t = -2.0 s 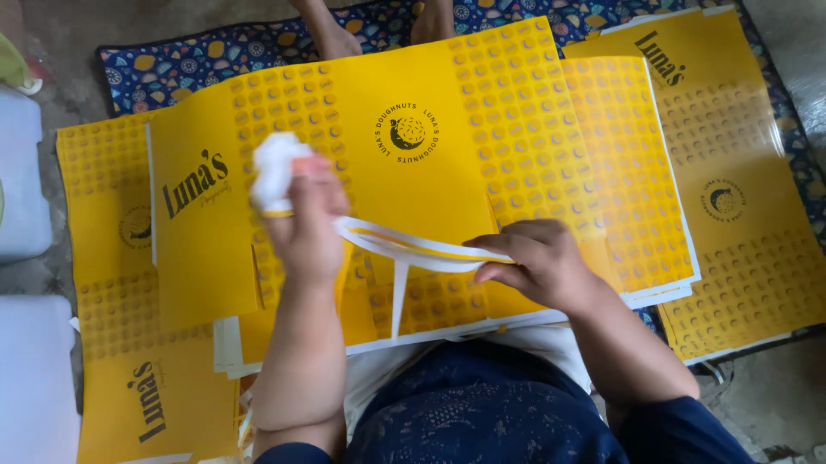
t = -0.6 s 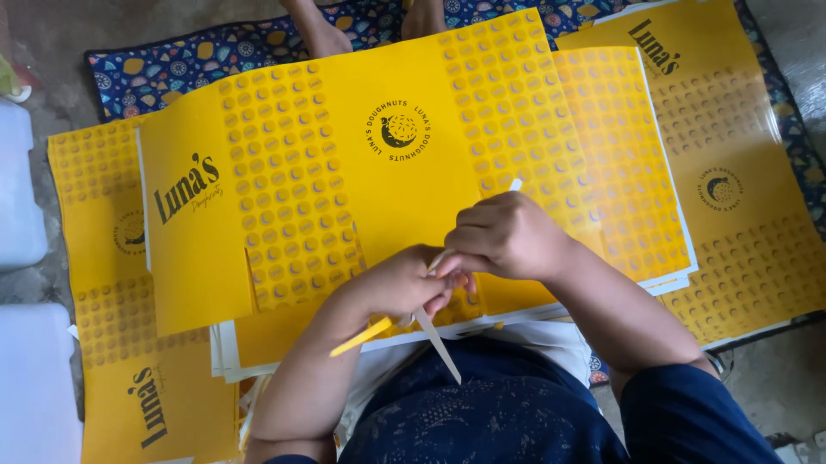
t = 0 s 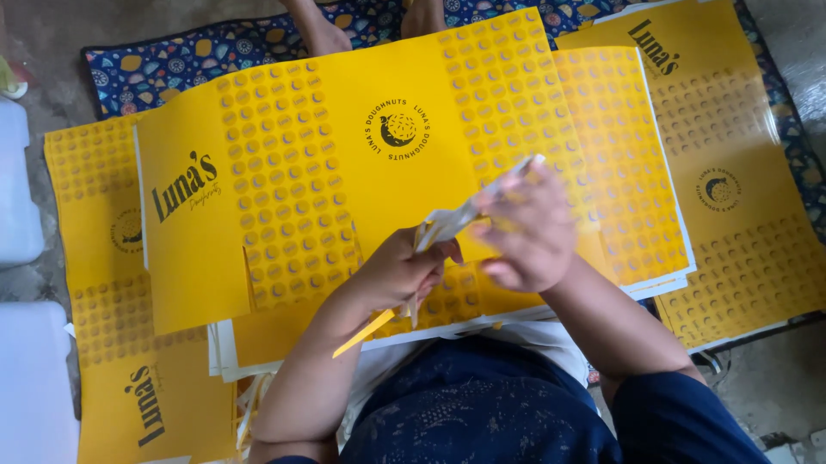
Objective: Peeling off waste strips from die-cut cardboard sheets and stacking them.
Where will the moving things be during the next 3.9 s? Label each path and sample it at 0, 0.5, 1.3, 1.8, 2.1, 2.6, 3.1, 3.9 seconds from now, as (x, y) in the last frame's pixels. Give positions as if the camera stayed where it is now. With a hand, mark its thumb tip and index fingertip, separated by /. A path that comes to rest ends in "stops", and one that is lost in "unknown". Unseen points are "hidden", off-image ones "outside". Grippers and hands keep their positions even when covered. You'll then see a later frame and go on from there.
white and yellow waste strip: (436, 235) (447, 250) (394, 264) outside (295, 418) hidden hidden hidden
left hand: (447, 247)/(457, 266) (452, 269)/(433, 238) (407, 275)/(395, 304) (280, 435)/(251, 450) (340, 401)/(289, 415) (294, 436)/(274, 424) (305, 259)/(288, 227) (284, 210)/(248, 180)
right hand: (480, 271)/(472, 226) (443, 270)/(440, 212) (399, 245)/(392, 241) (236, 454)/(219, 463) (310, 438)/(290, 407) (284, 461)/(278, 436) (507, 172)/(503, 153) (574, 151)/(582, 135)

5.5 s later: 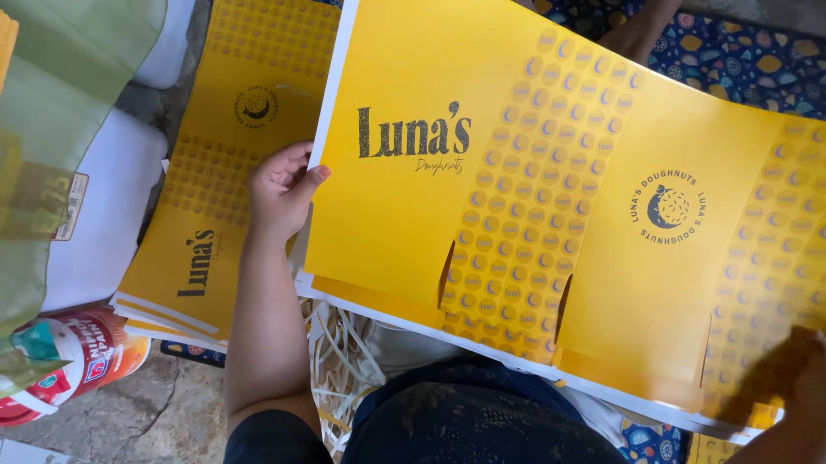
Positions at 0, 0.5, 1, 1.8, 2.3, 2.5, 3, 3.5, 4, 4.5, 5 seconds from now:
yellow Luna's cardboard sheet: (594, 206) (569, 219) (361, 148) (220, 160) (216, 152) (212, 151) (197, 138) (228, 129) stops
yellow Luna's cardboard sheet: (539, 331) (539, 331) (539, 331) (539, 331) (539, 331) (539, 331) (539, 331) (539, 331) (582, 219) (585, 199) (581, 176)
white and yellow waste strip: hidden hidden hidden hidden hidden hidden hidden hidden hidden (364, 77) (333, 134)
left hand: (328, 171)/(316, 144) (329, 194)/(309, 157) (154, 285)/(125, 269) (190, 306)/(170, 314) (191, 303)/(157, 315) (195, 307)/(145, 321) (256, 164)/(226, 115) (471, 162)/(453, 119) (498, 96)/(488, 51) (491, 95)/(493, 41) (399, 22)/outside

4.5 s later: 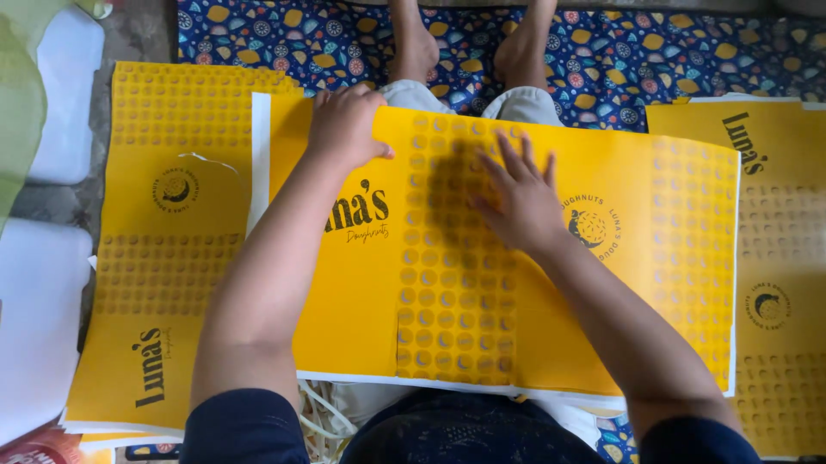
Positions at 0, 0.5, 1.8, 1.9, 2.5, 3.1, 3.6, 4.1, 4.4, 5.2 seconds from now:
yellow Luna's cardboard sheet: (503, 245) (492, 238) (487, 245) (485, 242) (466, 242) (483, 247) (484, 243) (459, 251) (471, 263) (473, 259)
white and yellow waste strip: (259, 168) (241, 232) (233, 255) (231, 262) (244, 229) (241, 288) (233, 300) (250, 344) (254, 384) (317, 337)
left hand: (394, 155)/(383, 104) (278, 114)/(267, 86) (228, 139)/(227, 133) (239, 147)/(244, 145) (244, 147)/(253, 150) (218, 227)/(223, 223) (215, 262)/(217, 256) (248, 371)/(241, 345) (243, 431)/(247, 380) (290, 360)/(298, 358)
right hand: (477, 202)/(479, 149) (419, 126)/(434, 94) (418, 119)/(425, 104) (393, 121)/(401, 98) (298, 132)/(300, 94) (288, 219)/(293, 167) (289, 221)/(294, 169) (263, 334)/(246, 278) (286, 311)/(265, 283) (445, 304)/(429, 286)

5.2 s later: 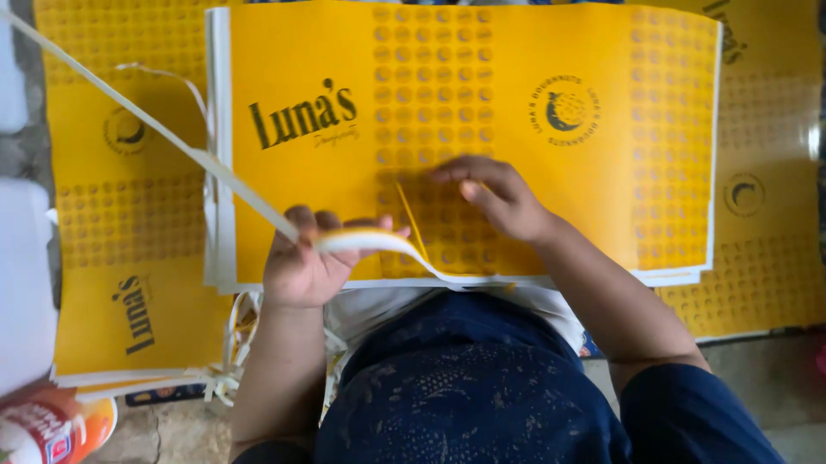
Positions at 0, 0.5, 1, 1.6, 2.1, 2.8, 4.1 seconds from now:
yellow Luna's cardboard sheet: (484, 144) (491, 141) (493, 127) (470, 152) (445, 152) (466, 149) (482, 139)
white and yellow waste strip: (323, 240) (400, 187) (397, 261) (302, 279) (317, 310) (455, 359) (459, 313)
left hand: (301, 251)/(311, 246) (387, 264)/(407, 198) (452, 249)/(453, 246) (361, 246)/(368, 243) (395, 276)/(389, 244) (511, 262)/(498, 283) (525, 275)/(529, 209)
right hand: (457, 194)/(436, 182) (497, 251)/(490, 250) (508, 264)/(514, 236) (537, 291)/(551, 244) (546, 275)/(547, 260) (527, 281)/(526, 271) (663, 267)/(658, 249)

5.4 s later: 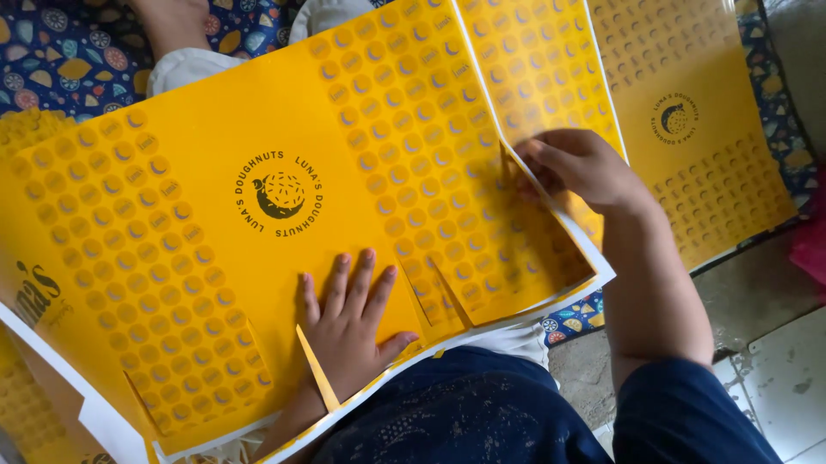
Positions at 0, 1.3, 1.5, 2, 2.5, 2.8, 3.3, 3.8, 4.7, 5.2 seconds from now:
yellow Luna's cardboard sheet: (226, 245) (175, 275) stops
white and yellow waste strip: (497, 329) (349, 315) (310, 297) (367, 387) (268, 389) (223, 458) outside (329, 418) (154, 399) (199, 367)
left hand: (417, 332)/(392, 267) (228, 326)/(244, 272) (72, 332)/(76, 309) outside outside/(288, 449) outside/(229, 412) outside/(360, 424) (340, 397)/(347, 385) outside (67, 383)/(89, 338)
right hand: (527, 149)/(513, 166) (496, 182)/(475, 177) (505, 203)/(483, 191) (408, 315)/(385, 278) (295, 445)/(299, 413) outside (351, 325)/(319, 335) (624, 374)/outside (369, 278)/(378, 290) (280, 372)/(254, 331)

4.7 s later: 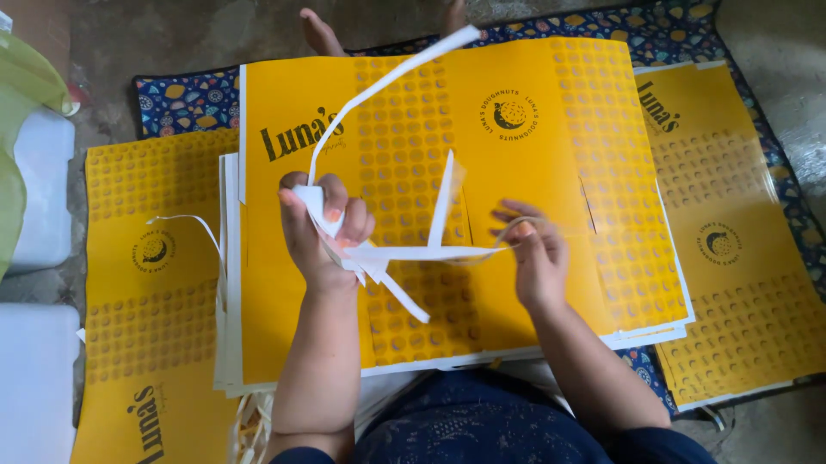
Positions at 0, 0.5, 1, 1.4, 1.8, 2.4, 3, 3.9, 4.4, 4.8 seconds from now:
white and yellow waste strip: (368, 254) (391, 250) (363, 262) (442, 270) (433, 251) (406, 247) (378, 245) (391, 274) (375, 293) (366, 296)
left hand: (286, 197)/(309, 191) (357, 205)/(359, 196) (311, 174)/(314, 170) (454, 218)/(460, 215) (455, 226)/(430, 211) (388, 209)/(396, 195) (335, 196)/(337, 216) (334, 225)/(360, 246) (302, 229)/(328, 250) (291, 238)/(318, 255)
right hand: (514, 223)/(513, 239) (418, 293)/(417, 251) (467, 322)/(459, 290) (435, 316)/(451, 280) (427, 251)/(469, 189) (414, 279)/(417, 255) (519, 249)/(550, 240) (412, 297)/(406, 278) (408, 316)/(395, 304) (410, 309)/(404, 303)

